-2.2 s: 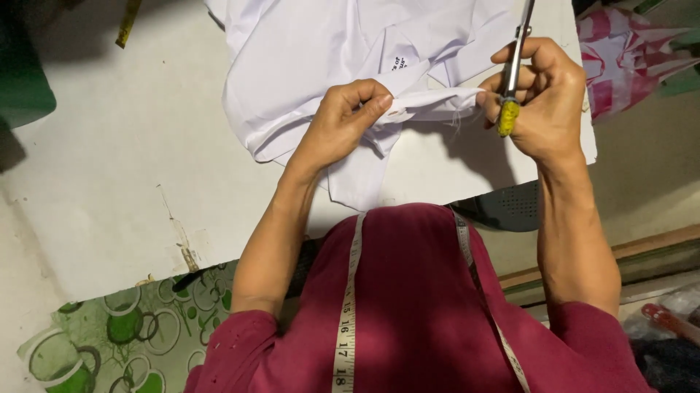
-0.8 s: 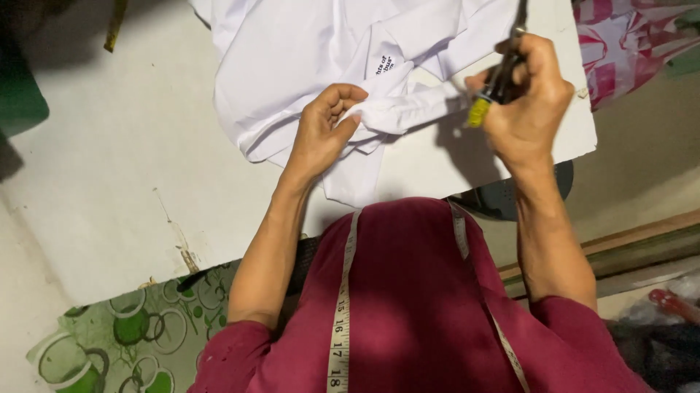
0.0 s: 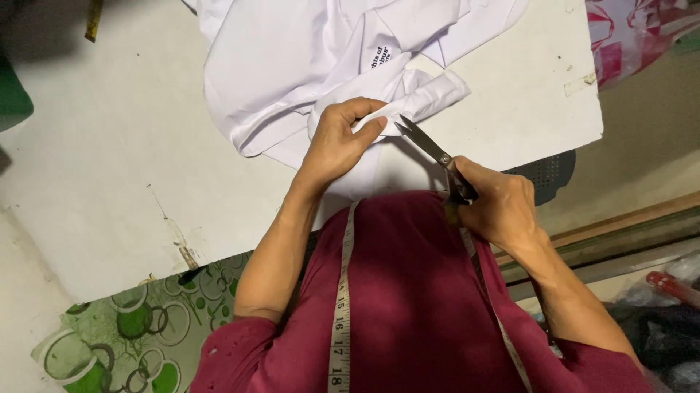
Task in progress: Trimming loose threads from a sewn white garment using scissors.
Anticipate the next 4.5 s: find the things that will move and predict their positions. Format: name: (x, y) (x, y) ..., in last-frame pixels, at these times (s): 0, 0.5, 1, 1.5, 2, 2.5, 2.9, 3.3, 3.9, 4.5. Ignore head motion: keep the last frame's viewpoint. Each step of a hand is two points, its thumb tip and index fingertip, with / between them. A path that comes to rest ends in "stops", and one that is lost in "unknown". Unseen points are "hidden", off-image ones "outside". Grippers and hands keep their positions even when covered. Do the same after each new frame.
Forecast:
white garment: (331, 63) (330, 63) (328, 63) (330, 56) (322, 51) (317, 52) (319, 53) stops
scissors with yellow-wrapped handle: (447, 164) (452, 159) (454, 154) (491, 74) (434, 53) (392, 55) (420, 41) (420, 42) (453, 94) (456, 126)
left hand: (385, 122)/(396, 111) (391, 123)/(403, 112) (395, 125)/(407, 110) (396, 122)/(416, 111) (331, 92)/(348, 71) (360, 92)/(343, 62) (362, 95)/(342, 90) (379, 100)/(370, 114) (362, 89)/(363, 88) (368, 94)/(363, 88)
right hand: (462, 200)/(456, 182) (465, 194)/(460, 172) (465, 188)/(458, 152) (451, 118)/(477, 67) (402, 107)/(416, 59) (373, 88)/(391, 63) (391, 100)/(403, 61) (387, 96)/(403, 61) (431, 125)/(449, 94) (477, 165)/(467, 124)

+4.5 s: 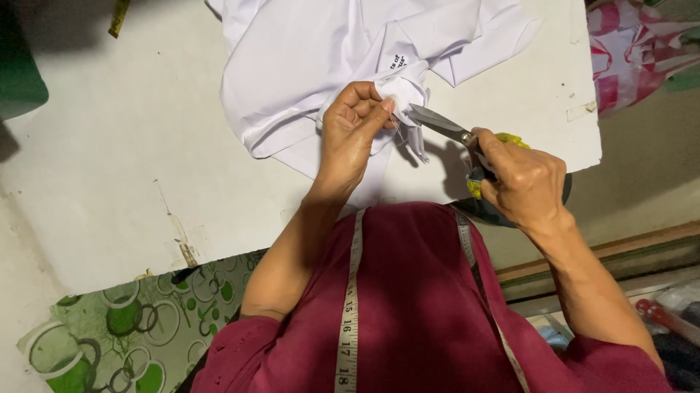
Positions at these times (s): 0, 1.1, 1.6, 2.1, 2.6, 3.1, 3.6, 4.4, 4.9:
scissors with yellow-wrapped handle: (468, 140) (468, 141) (469, 139) (474, 141) (455, 178) (454, 178) (449, 181) (443, 185) (439, 183)
left hand: (389, 103)/(384, 97) (394, 108)/(388, 102) (397, 109)/(396, 107) (397, 109)/(395, 108) (403, 108)/(393, 101) (401, 106)/(393, 99) (407, 111)/(396, 98) (406, 112)/(396, 104) (406, 113)/(398, 106)
right hand: (486, 178)/(480, 139) (486, 174)/(478, 140) (493, 164)/(482, 132) (481, 181)/(478, 144) (456, 226)/(444, 193) (457, 225)/(444, 196) (444, 224)/(437, 199) (432, 230)/(428, 204) (430, 224)/(421, 201)

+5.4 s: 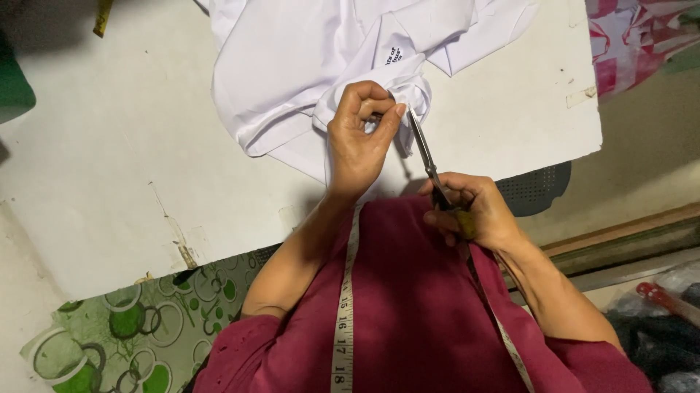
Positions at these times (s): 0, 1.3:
scissors with yellow-wrapped handle: (434, 177) (475, 139)
left hand: (401, 106)/(389, 95) (411, 94)/(416, 92)
right hand: (425, 222)/(419, 194) (433, 184)/(453, 143)

